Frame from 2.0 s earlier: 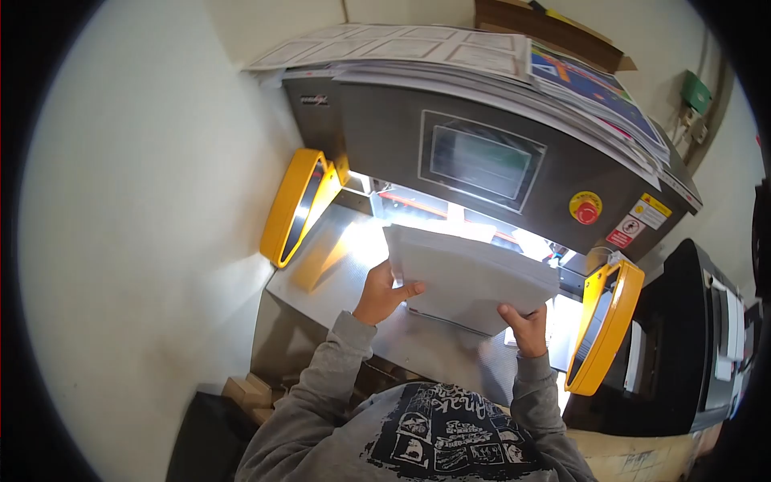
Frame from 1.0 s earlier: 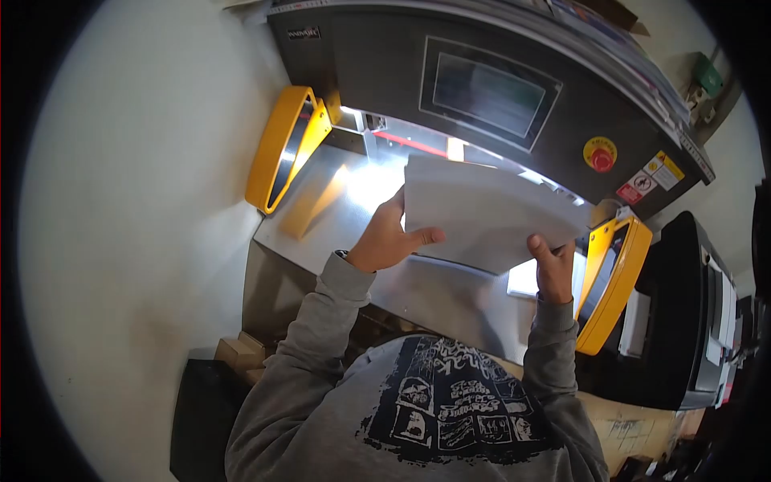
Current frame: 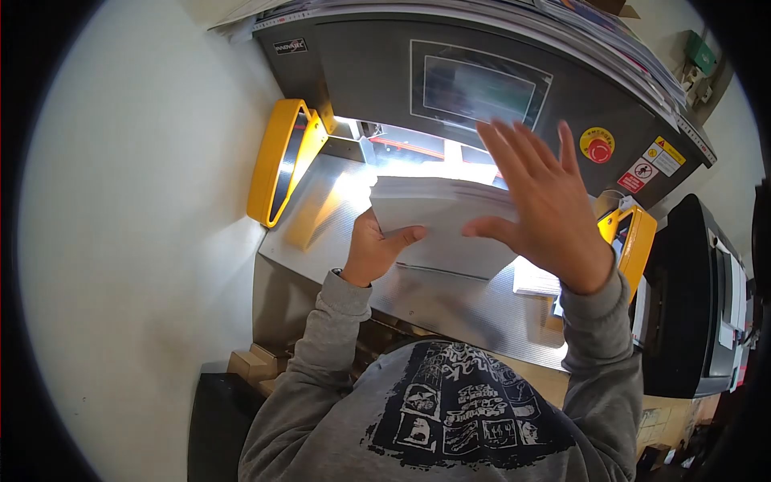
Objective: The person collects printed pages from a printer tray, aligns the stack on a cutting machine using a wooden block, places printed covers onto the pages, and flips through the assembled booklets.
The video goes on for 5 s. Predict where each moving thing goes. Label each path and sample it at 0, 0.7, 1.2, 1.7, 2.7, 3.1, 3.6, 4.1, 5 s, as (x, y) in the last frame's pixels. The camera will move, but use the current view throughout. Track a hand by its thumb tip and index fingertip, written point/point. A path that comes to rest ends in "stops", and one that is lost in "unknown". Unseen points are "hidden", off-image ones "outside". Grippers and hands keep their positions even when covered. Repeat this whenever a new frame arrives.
stack of printed pages: (443, 227) (450, 225) (455, 249) (457, 250) (382, 235) (351, 208) (352, 195) (349, 193) (343, 246)
wooden jogging block with handle: (453, 169) (453, 169) (453, 169) (453, 169) (453, 169) (444, 180) (448, 224) (401, 201) (443, 188)
left hand: (423, 234)/(418, 212) (365, 245)/(367, 216) (397, 251)/(390, 239) (401, 256)/(391, 233) (359, 252)/(362, 249) (325, 220)/(327, 220) (319, 197)/(323, 195) (320, 196)/(322, 193) (276, 246)/(311, 245)
right hand: (475, 215)/(492, 118) (531, 211)/(530, 199) (516, 265)/(523, 247) (514, 266)/(522, 245) (435, 254)/(438, 247) (451, 202)/(452, 193) (466, 248)/(465, 220) (421, 219)/(415, 194) (390, 273)/(384, 264)

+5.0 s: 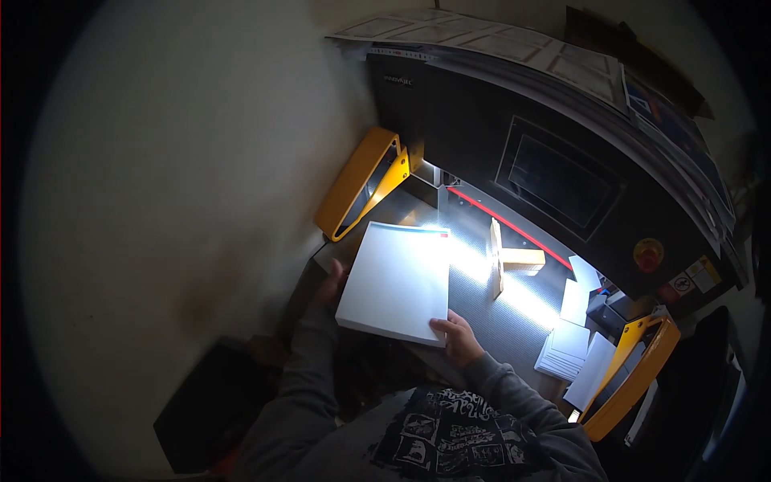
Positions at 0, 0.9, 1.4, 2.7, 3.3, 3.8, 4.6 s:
stack of printed pages: (398, 282) (386, 238) (386, 238) (400, 296) (416, 234) stops
wooden jogging block with handle: (504, 258) (442, 250) (411, 268) (494, 248) (495, 243) (501, 288) (511, 254)
left hand: (336, 261)/(367, 271) (345, 247)/(347, 241) (343, 245)/(348, 240) (344, 288)/(351, 284) (381, 221)/(386, 218) (380, 220)/(385, 216) (381, 234)/(382, 230)
right hand: (433, 320)/(429, 310) (461, 259)/(462, 252) (427, 288)/(429, 270) (456, 318)/(450, 315) (501, 262)/(496, 260) (513, 300)/(518, 281) (514, 263)/(515, 246)

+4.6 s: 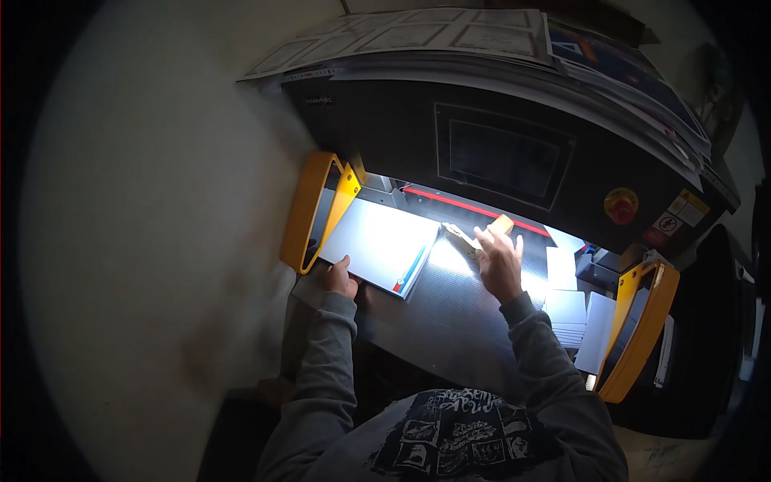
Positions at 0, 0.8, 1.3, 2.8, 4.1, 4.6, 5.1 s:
stack of printed pages: (381, 246) (389, 323) (444, 308) (478, 283) (445, 304) stops
wooden jogging block with handle: (479, 240) (493, 228) stops
left hand: (347, 255)/(348, 249) (350, 324)/(353, 316) (455, 288)/(433, 276) (435, 287)/(431, 269) (438, 296)/(449, 299) stops
right hand: (483, 250)/(480, 233) (469, 296)/(447, 323) (448, 341)/(449, 333) (512, 316)/(518, 301) (428, 345)/(459, 306) (430, 351)/(456, 309) (492, 328)/(506, 310)

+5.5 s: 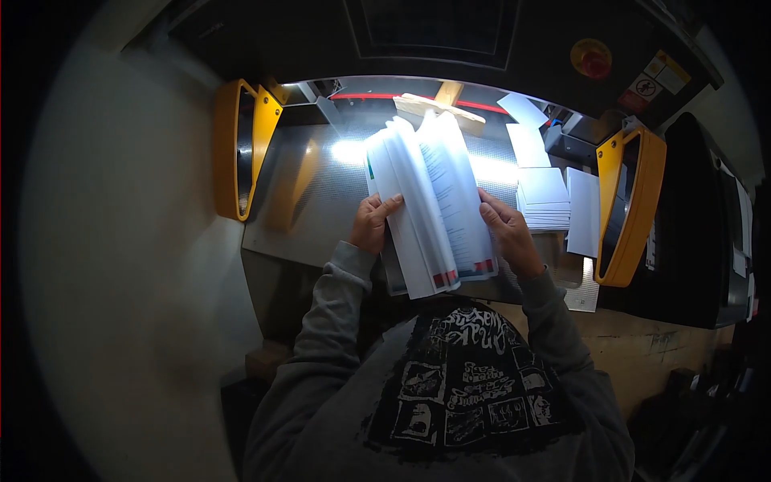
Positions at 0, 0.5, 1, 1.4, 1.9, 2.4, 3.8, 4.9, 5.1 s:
stack of printed pages: (410, 211) (407, 211) (407, 210) (409, 211) (403, 212) (405, 209) (420, 177) (363, 214) (363, 214)
left hand: (397, 197)/(406, 198) (396, 199)/(406, 199) (395, 200)/(405, 199) (395, 199)/(405, 199) (399, 199)/(407, 199) (398, 200)/(407, 201) (367, 189)/(363, 175) (322, 219)/(331, 223) (322, 219)/(330, 223)
right hand: (484, 206)/(478, 191) (486, 206)/(479, 193) (485, 209)/(483, 193) (468, 220)/(468, 199) (429, 234)/(415, 218) (458, 214)/(453, 192) (479, 204)/(474, 190) unknown

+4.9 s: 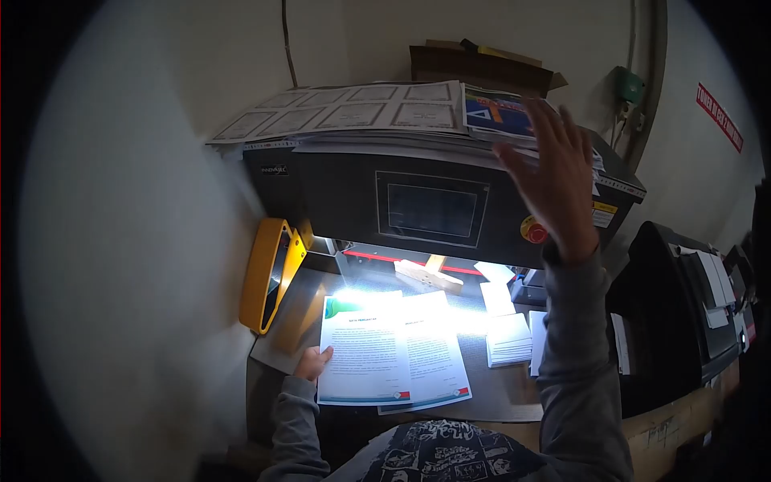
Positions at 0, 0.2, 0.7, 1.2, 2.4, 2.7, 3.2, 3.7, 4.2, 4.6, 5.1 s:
stack of printed pages: (364, 349) (363, 350) (363, 349) (363, 349) (347, 357) (330, 384) (326, 386) (327, 346) (397, 313) (417, 312) (433, 313)
Matematika printed cover: hidden hidden hidden hidden (355, 269) (350, 356) (363, 356) (339, 342) (397, 310) (417, 328) (434, 320)
Matematika printed cover: (512, 117) (512, 117) (512, 113) (512, 111) (370, 264) (361, 351) (409, 335) (426, 350) stops
left hand: (331, 348)/(336, 353) (330, 348)/(335, 353) (330, 349)/(335, 353) (330, 348)/(336, 353) (310, 337)/(332, 351) (299, 335)/(321, 331) (332, 349)/(336, 351) (312, 346)/(310, 337) (357, 340)/(352, 320) (392, 336)/(375, 316) (402, 322)/(397, 309)
right hand: (517, 151)/(523, 121) (542, 156)/(544, 118) (530, 163)/(531, 140) (561, 147)/(551, 114) (397, 347)/(398, 344) (377, 404)/(373, 390) (446, 376)/(424, 350) (440, 374)/(431, 362) (447, 320)/(439, 310) (462, 339)/(461, 326) (466, 336)/(462, 330)

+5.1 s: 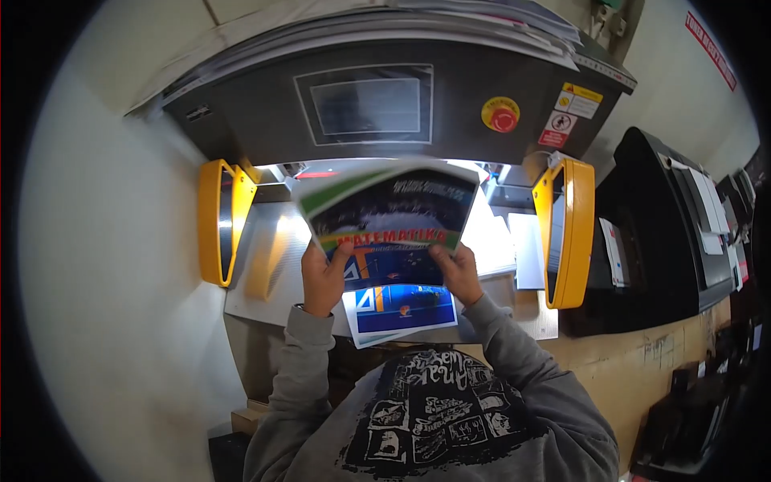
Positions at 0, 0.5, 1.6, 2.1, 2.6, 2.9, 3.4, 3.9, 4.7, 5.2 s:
stack of printed pages: (388, 227) (611, 307) (494, 252) (402, 259) (300, 270) (294, 267) stops
stack of printed pages: (392, 337) (392, 337) (392, 337) (392, 337) (392, 337) (392, 337) (392, 337) (392, 337) (392, 337) (379, 278)
Matematika printed cover: (389, 235) hidden (503, 250) (404, 255) (302, 266) (295, 264) stops
Matematika printed cover: (404, 295) (404, 295) (404, 295) (404, 295) (404, 295) (404, 295) (404, 295) (404, 295) (404, 295) (376, 271)
small white paper slip: (470, 204) (473, 206) (439, 192) (354, 247) (279, 253) (277, 252) (271, 254) (275, 251) (268, 254) (268, 254)
left hand: (350, 243)/(344, 228) (467, 219)/(467, 210) (411, 194)/(407, 182) (333, 267)/(334, 250) (268, 253)/(270, 257) (267, 251)/(263, 252) (267, 251)/(263, 253) (264, 244)/(262, 247) (298, 294)/(285, 287) (351, 283)/(328, 276)
right hand: (433, 249)/(427, 243) (604, 314)/(589, 278) (533, 275)/(522, 261) (450, 265)/(439, 262) (322, 258)/(316, 259) (305, 261)/(303, 267) (272, 258)/(269, 252) (283, 267)/(277, 258) (429, 247)/(442, 226) (413, 240)/(429, 214)

